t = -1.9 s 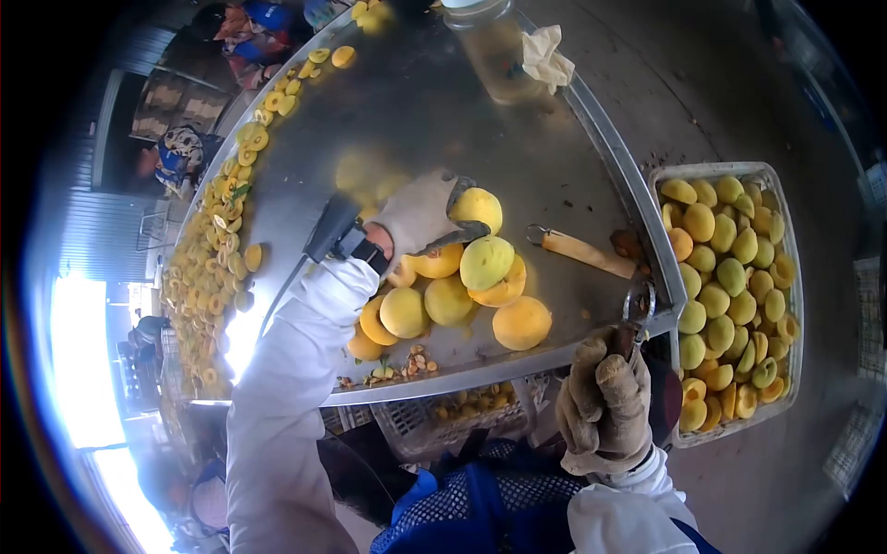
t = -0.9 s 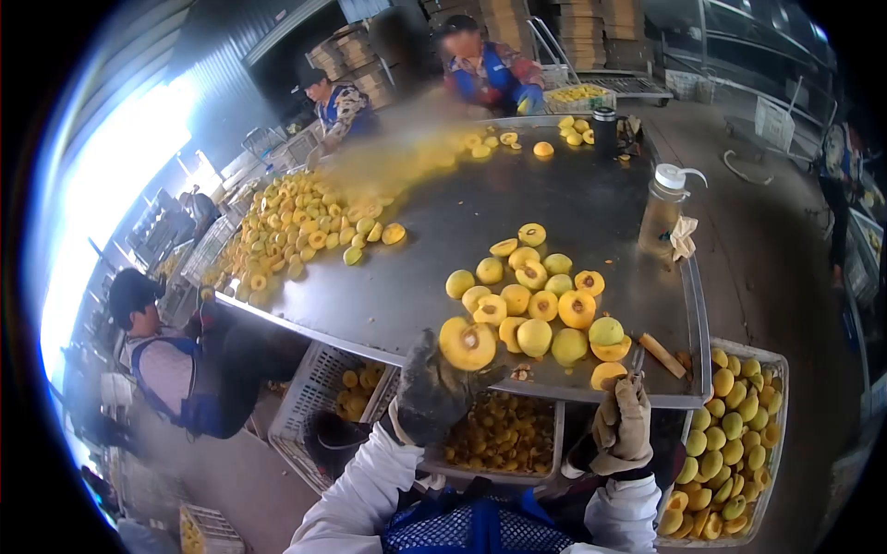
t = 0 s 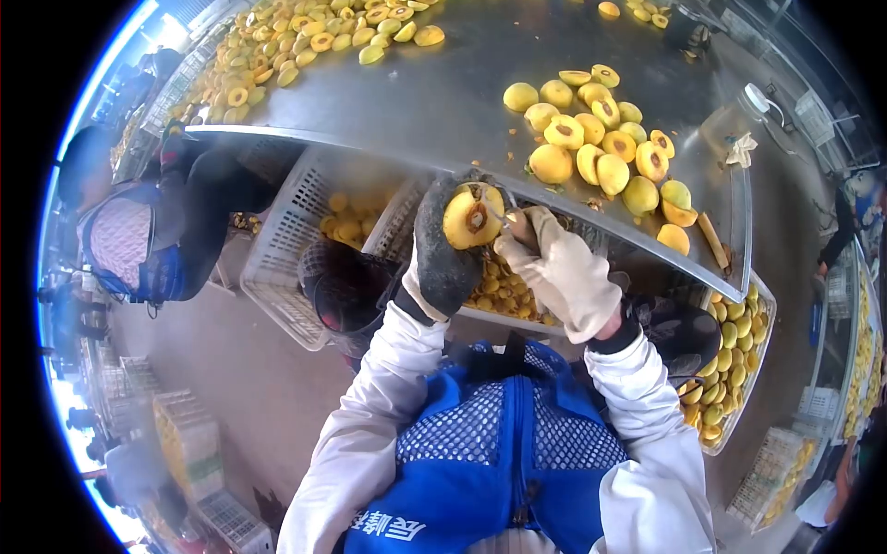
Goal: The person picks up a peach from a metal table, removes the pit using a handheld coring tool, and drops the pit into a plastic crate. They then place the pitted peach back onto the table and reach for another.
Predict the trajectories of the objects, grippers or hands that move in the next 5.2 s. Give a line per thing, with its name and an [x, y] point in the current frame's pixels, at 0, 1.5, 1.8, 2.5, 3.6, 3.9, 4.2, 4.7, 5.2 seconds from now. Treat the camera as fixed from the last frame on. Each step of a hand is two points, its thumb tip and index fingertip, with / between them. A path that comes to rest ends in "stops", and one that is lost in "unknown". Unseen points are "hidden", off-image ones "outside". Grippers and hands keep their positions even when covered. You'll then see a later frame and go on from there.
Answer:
metal loop coring tool: [511, 215] [503, 245] [505, 255] [523, 253] [575, 264] [607, 235] [599, 219] [595, 219] [536, 228]
yellow peach half: [474, 215] [485, 226] [494, 234] [512, 229] hidden hidden hidden hidden hidden
orange-yellow peach half: [550, 163] [550, 163] [550, 163] [550, 163] [558, 162] [559, 146] [539, 195] [528, 222] [501, 209]
left hand: [486, 227]/[475, 177] [492, 230]/[504, 208] [492, 244]/[504, 208] [519, 250]/[527, 201] [571, 173]/[564, 133] [557, 143]/[570, 130] [528, 208]/[530, 181] [540, 229]/[535, 196] [526, 235]/[498, 168]
right hand: [503, 239]/[520, 226] [502, 264]/[515, 251] [507, 275]/[521, 257] [532, 266]/[519, 291] [577, 276]/[572, 293] [599, 249]/[587, 261] [582, 218]/[577, 228] [566, 225]/[565, 229] [531, 242]/[537, 247]

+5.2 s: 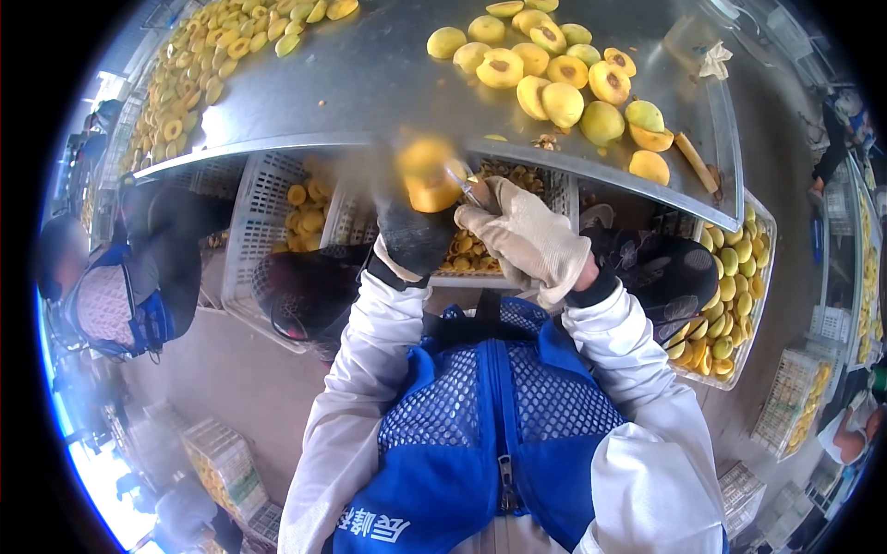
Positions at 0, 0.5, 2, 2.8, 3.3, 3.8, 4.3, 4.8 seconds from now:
metal loop coring tool: [468, 188] [462, 205] [487, 208] [510, 208] [478, 163] [478, 176] [505, 194] [494, 172]
orange-yellow peach half: [431, 173] [437, 182] [271, 192] hidden hidden hidden hidden hidden
yellow peach half: [500, 68] [500, 68] [500, 68] [473, 69] [449, 141] [460, 151] [479, 175] [479, 137]
left hand: [467, 195]/[410, 132] [470, 187]/[463, 161] [268, 157]/[275, 143] [477, 71]/[479, 61] [465, 149]/[462, 122] [475, 169]/[454, 111] [476, 168]/[492, 142] [492, 177]/[461, 98]
right hand: [462, 208]/[477, 209] [456, 227]/[469, 226] [491, 227]/[501, 230] [506, 230]/[512, 229] [477, 193]/[494, 175] [475, 197]/[490, 181] [488, 218]/[484, 208] [513, 207]/[503, 221]

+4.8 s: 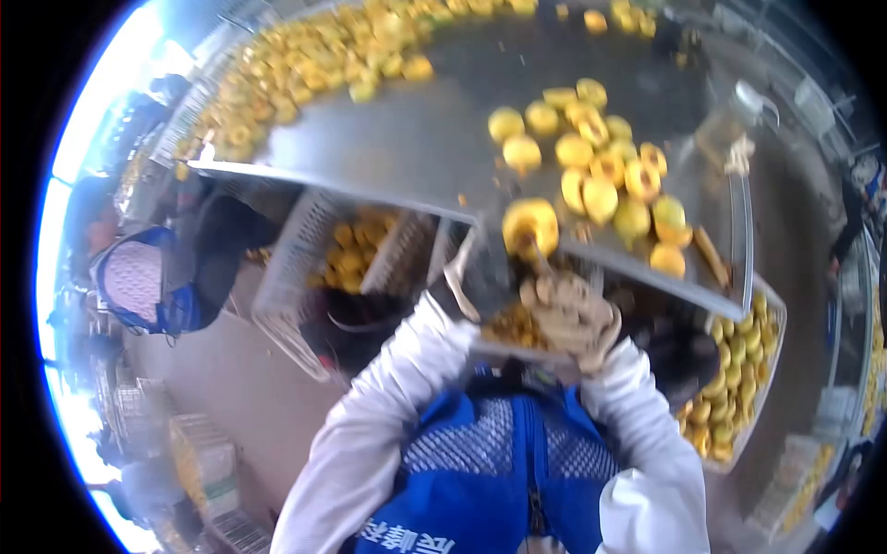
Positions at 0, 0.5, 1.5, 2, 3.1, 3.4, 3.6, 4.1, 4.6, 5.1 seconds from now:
metal loop coring tool: [538, 259] [541, 275] hidden hidden [577, 269] [574, 281] [523, 288] [515, 300] [521, 310] [520, 298]
yellow peach half: [529, 227] [469, 207] hidden hidden hidden hidden hidden hidden hidden hidden
yellow peach half: [521, 152] [521, 152] [489, 184] [464, 209] [527, 288] [505, 288] [502, 281] [507, 281] [514, 290] [469, 265]
left hand: [535, 262]/[520, 192] [487, 226]/[456, 177] [536, 179]/[529, 163] [436, 201]/[461, 198] [536, 301]/[529, 260] [531, 309]/[504, 238] [529, 301]/[518, 250] [530, 300]/[520, 262] [517, 303]/[527, 276] [455, 238]/[471, 231]
right hand: [549, 289]/[539, 300] [557, 312]/[528, 312] [547, 285]/[541, 282] [558, 326]/[543, 281] [554, 278]/[555, 277] [559, 294]/[553, 296] [516, 309]/[528, 303] [509, 312]/[525, 317] [518, 329]/[520, 339] [538, 302]/[518, 328]

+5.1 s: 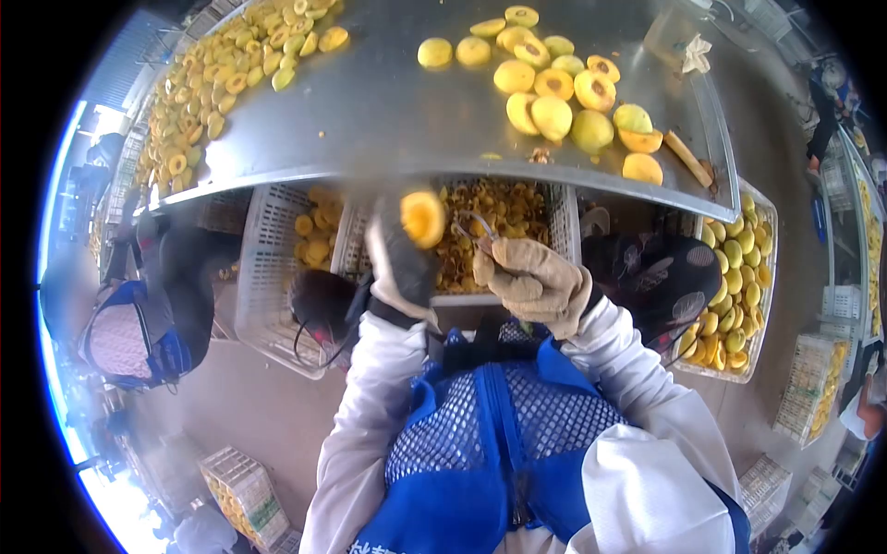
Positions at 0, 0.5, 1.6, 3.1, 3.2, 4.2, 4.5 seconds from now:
metal loop coring tool: [481, 238] [512, 224] [447, 185] [480, 248] [491, 254] [520, 197] [462, 199]
yellow peach half: [435, 53] [435, 53] [400, 179] [350, 208] [317, 207] hidden hidden
yellow peach half: [521, 112] [521, 112] [521, 112] [521, 112] [521, 112] [425, 155] [424, 199]
left hand: [398, 192]/[415, 181] [319, 134]/[295, 110] [421, 187]/[374, 145] [340, 199]/[339, 173] [302, 186]/[307, 173] [435, 150]/[426, 127] [446, 206]/[423, 167]
right hand: [502, 239]/[487, 273] [522, 232]/[519, 257] [444, 213]/[458, 216] [484, 262]/[481, 260] [492, 270]/[500, 255] [509, 219]/[516, 212] [458, 220]/[479, 206]

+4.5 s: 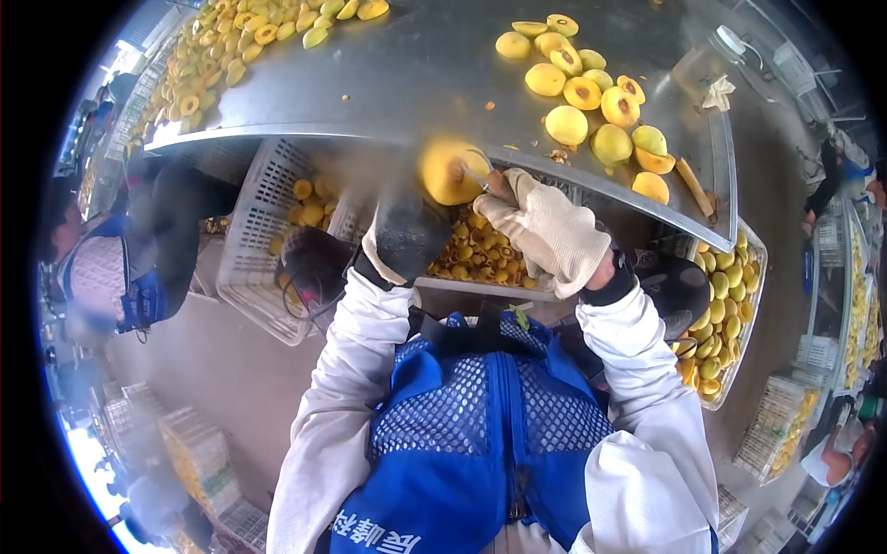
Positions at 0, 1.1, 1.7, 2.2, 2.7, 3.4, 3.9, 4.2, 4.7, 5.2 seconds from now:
metal loop coring tool: [488, 179] [483, 227] [496, 231] [567, 230] [577, 200] [483, 184] [492, 211] [501, 218] [499, 211] [514, 222]
yellow peach half: [453, 170] [465, 210] [337, 178] hidden hidden hidden hidden hidden hidden hidden
yellow peach half: [565, 125] [565, 125] [565, 125] [580, 124] [495, 127] [467, 166] [475, 189] [484, 202] [398, 165] hidden
left hand: [471, 182]/[456, 141] [436, 211]/[460, 173] [352, 174]/[330, 131] [591, 134]/[581, 108] [482, 107]/[492, 92] [471, 174]/[471, 129] [489, 185]/[506, 150] [501, 184]/[516, 172] [395, 174]/[394, 139] [551, 82]/[534, 57]
right hand: [482, 198]/[501, 190] [478, 250]/[495, 267] [498, 246]/[502, 264] [560, 246]/[557, 254] [565, 220]/[566, 233] [478, 202]/[495, 187] [484, 228]/[495, 213] [495, 243]/[509, 253] [508, 228]/[497, 250] [515, 241]/[519, 237]

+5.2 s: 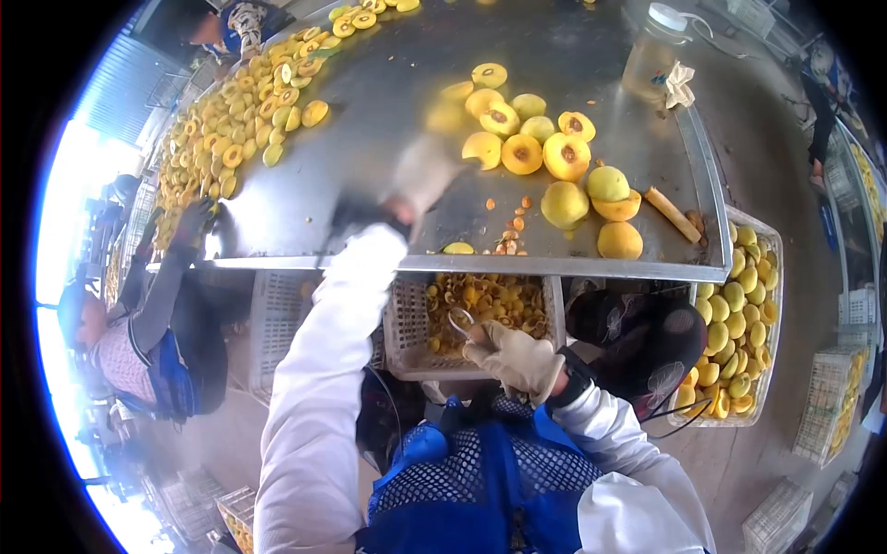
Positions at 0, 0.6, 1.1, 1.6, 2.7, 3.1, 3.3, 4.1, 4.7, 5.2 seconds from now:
metal loop coring tool: [468, 328] [493, 324] [427, 314] [387, 320] hidden hidden hidden hidden [463, 353] [478, 333]
yellow peach half: [481, 150] [356, 212] [356, 308] [361, 318] [363, 335] [380, 317] [395, 302] hidden hidden hidden
yellow peach half: hidden hidden hidden [331, 228] [331, 228] [331, 228] [331, 228] [331, 228] [331, 228] [348, 222]
left hand: [476, 164]/[455, 137] [320, 210]/[362, 195] [382, 314]/[348, 272] [389, 320]/[361, 291] [361, 339]/[348, 303] [369, 312]/[372, 293] [380, 310]/[381, 292] [240, 371]/[245, 358] [315, 224]/[303, 207] [325, 214]/[346, 195]
right hand: [469, 350]/[480, 338] [483, 340]/[489, 334] [416, 338]/[432, 330] [380, 348]/[409, 334] [389, 366]/[381, 351] [385, 367]/[396, 366] [398, 375]/[397, 381] [463, 364]/[441, 346] [456, 371]/[469, 380] [468, 352]/[484, 360]

